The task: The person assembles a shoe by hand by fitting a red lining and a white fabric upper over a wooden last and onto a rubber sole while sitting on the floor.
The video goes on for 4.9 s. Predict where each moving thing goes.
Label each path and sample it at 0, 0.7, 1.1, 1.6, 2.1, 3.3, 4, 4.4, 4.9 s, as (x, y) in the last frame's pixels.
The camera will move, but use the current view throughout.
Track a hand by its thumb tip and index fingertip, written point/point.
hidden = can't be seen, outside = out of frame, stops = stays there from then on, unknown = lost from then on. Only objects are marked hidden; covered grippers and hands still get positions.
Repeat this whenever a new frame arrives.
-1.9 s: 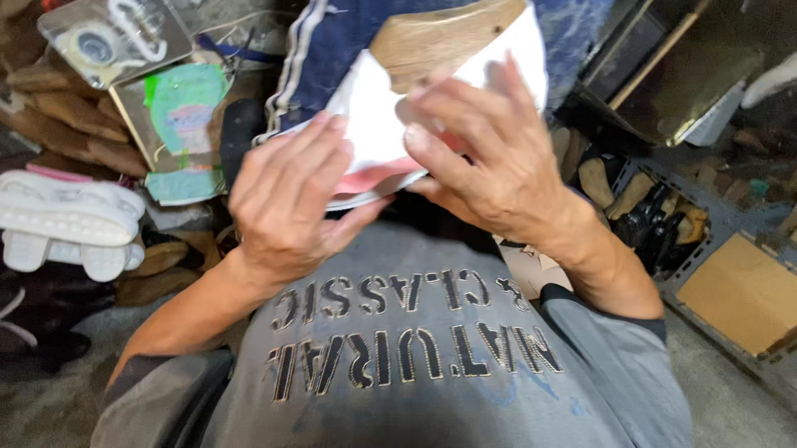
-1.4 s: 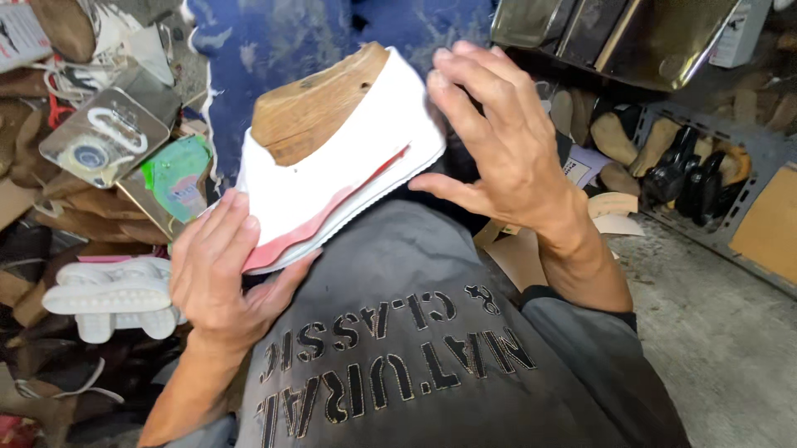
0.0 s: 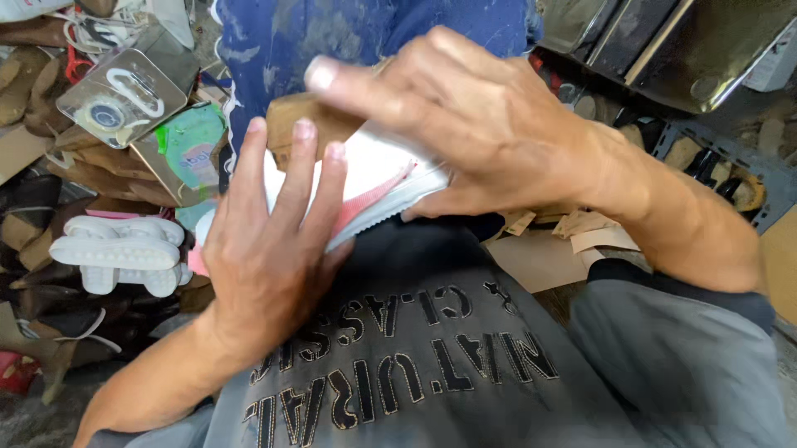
white shoe on wooden last: (355, 174) (355, 177) (420, 161) (437, 151) (408, 171) (342, 240) (341, 234) stops
red lining strip: (364, 203) (344, 211) (391, 181) (393, 193) (383, 203) (311, 270) (333, 261) (316, 267) (324, 261)
left hand: (342, 238)/(335, 159) (354, 227)/(326, 162) (419, 243)/(304, 107) (433, 80)/(438, 49) (409, 95)/(433, 42) (389, 174)/(391, 183) (396, 175)/(387, 179) (392, 180)/(383, 183) (397, 180)/(388, 177)
right hand: (396, 226)/(337, 83) (399, 211)/(459, 108) (644, 126)/outside (699, 78)/outside (506, 33)/outside (374, 238)/(375, 235) (398, 250)/(399, 239) (379, 244)/(382, 238) (389, 256)/(407, 237)

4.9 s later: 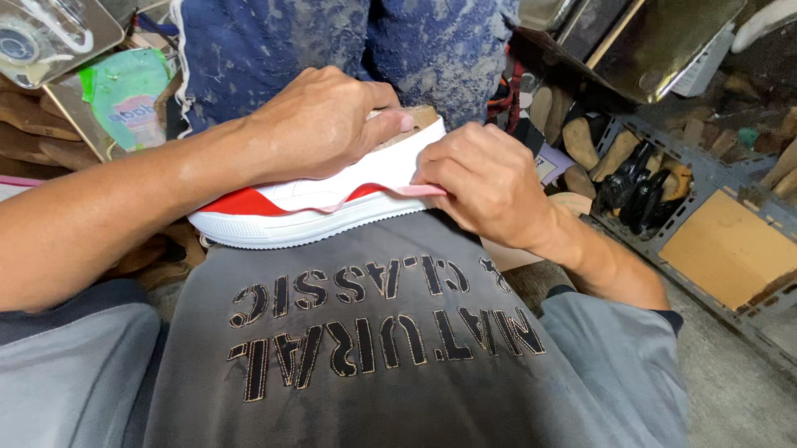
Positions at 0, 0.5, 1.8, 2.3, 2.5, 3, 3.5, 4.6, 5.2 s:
white shoe on wooden last: (331, 184) (332, 186) (334, 189) (335, 203) (330, 148) (364, 132) (456, 128) (460, 79) (453, 55)
red lining strip: (330, 203) (345, 183) (199, 249) hidden hidden hidden hidden hidden hidden
left hand: (407, 123)/(389, 125) (411, 121)/(390, 130) (371, 113)/(398, 112) (390, 148)/(400, 116) (359, 78)/(365, 2) (315, 114)/outside (413, 224)/(425, 166) (469, 278)/(480, 231) (459, 243)/(404, 236)
right hand: (410, 196)/(425, 179) (464, 135)/(443, 82) (206, 224)/(244, 194) unknown

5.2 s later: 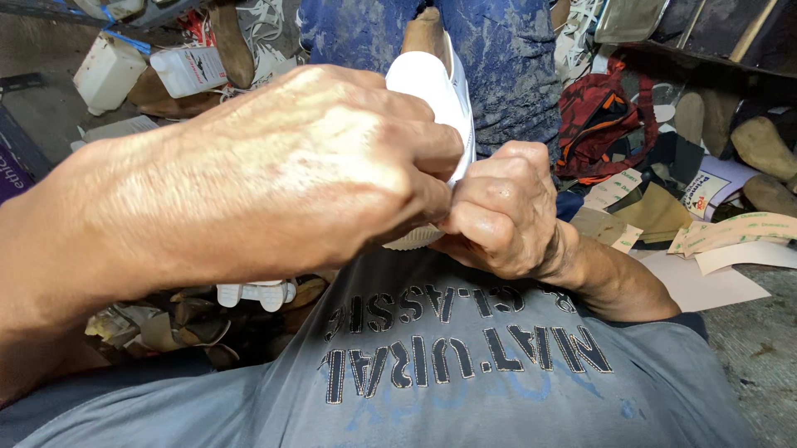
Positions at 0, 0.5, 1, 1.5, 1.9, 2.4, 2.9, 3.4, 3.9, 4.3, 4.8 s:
white shoe on wooden last: (433, 100) (433, 89) (422, 140) (421, 142) (416, 164) (428, 160) (437, 168) (429, 162) (385, 155) (391, 155) (379, 157)
left hand: (429, 229)/(388, 226) (451, 217)/(428, 216) (350, 74)/(330, 51) (387, 251)/(384, 197) (401, 270)/(384, 229) (412, 268)/(395, 235) (414, 266)/(407, 238) (414, 268)/(401, 239) (363, 244)/(305, 207) (373, 244)/(313, 208) (374, 242)/(324, 211)
right hand: (432, 234)/(450, 214) (446, 233)/(465, 215) (432, 244)/(454, 211) (425, 255)/(442, 201) (429, 270)/(455, 242) (445, 254)/(458, 246) (446, 251)/(465, 249) (423, 288)/(458, 254) (415, 238)/(458, 103) (425, 212)/(449, 124) (383, 238)/(405, 208)

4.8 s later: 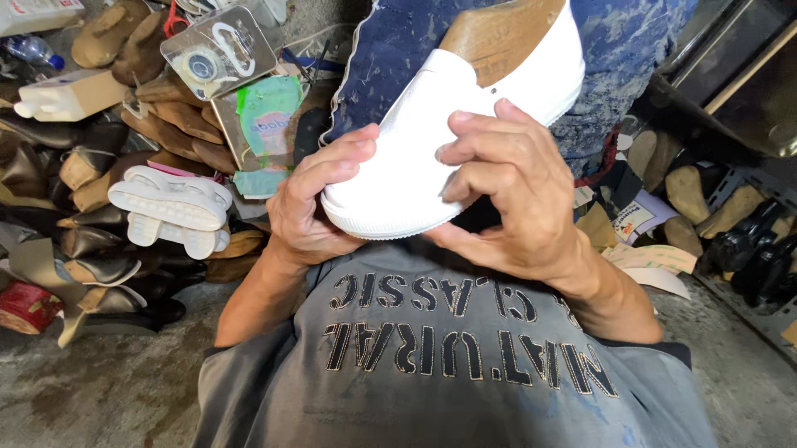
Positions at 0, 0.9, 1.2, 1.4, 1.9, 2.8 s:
white shoe on wooden last: (438, 124) (440, 117) (435, 110) (430, 116) (409, 125) (378, 211)
left hand: (399, 221)/(351, 173) (367, 194)/(313, 137) (351, 193)/(304, 133) (351, 189)/(303, 132) (329, 171)/(283, 121) (325, 214)/(352, 135)
right hand: (419, 222)/(458, 194) (539, 156)/(649, 55) (558, 143)/(661, 43) (550, 142)/(631, 58) (503, 176)/(520, 124) (571, 146)/(531, 41)

